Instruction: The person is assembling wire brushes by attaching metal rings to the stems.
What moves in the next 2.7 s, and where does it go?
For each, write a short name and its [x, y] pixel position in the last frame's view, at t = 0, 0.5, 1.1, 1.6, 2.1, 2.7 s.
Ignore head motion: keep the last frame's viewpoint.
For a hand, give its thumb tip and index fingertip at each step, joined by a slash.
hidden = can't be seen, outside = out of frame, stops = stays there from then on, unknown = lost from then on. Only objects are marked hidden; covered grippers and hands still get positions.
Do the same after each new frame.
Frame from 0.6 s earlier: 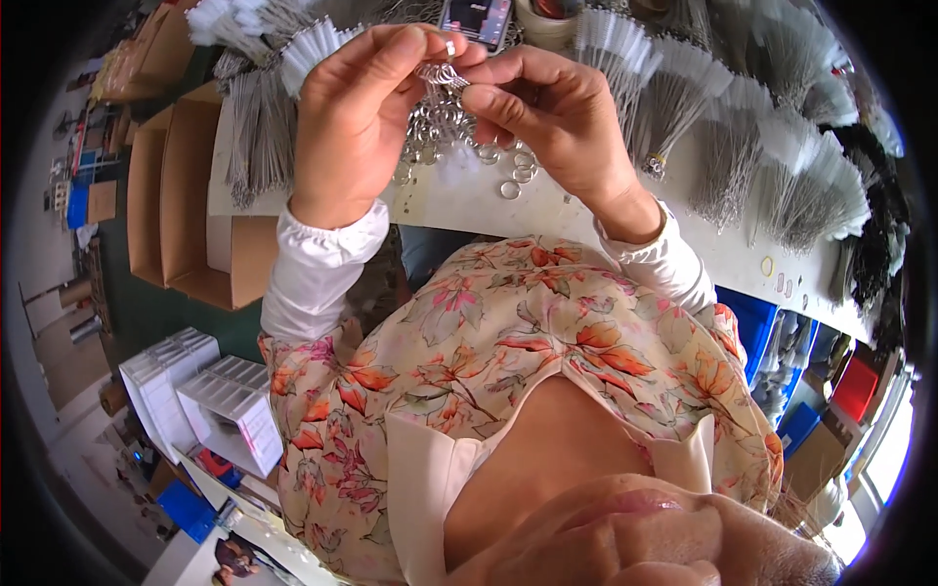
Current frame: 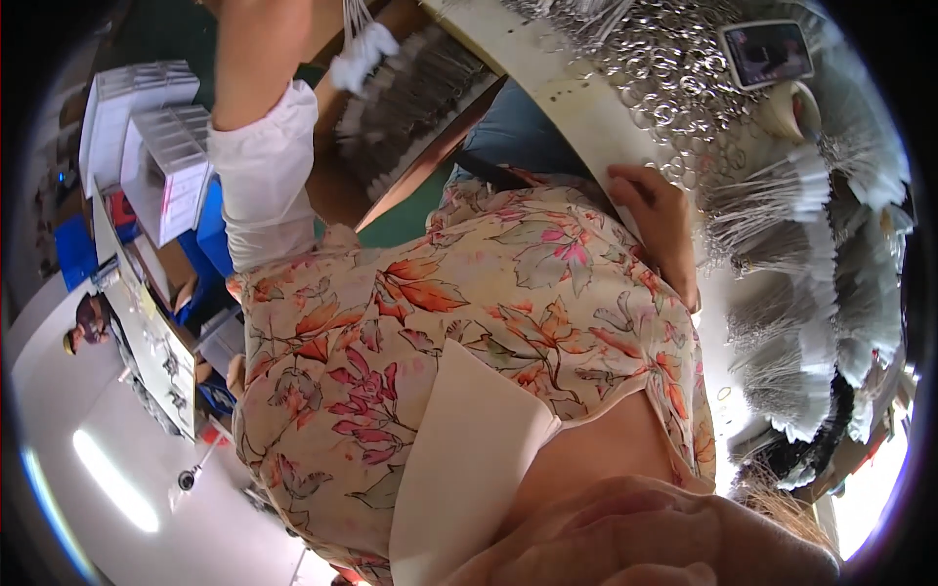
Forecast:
bunch of wire brushes on a metal ring: [359, 37] [406, 113] hidden hidden hidden hidden
left hand: outside [451, 123]/[453, 118] [406, 29]/[414, 32] unknown
right hand: [619, 183]/[617, 170] [683, 177]/[684, 171] [696, 189]/[700, 177] [747, 264]/[751, 255] [776, 263]/[781, 256] [858, 202]/[850, 192]

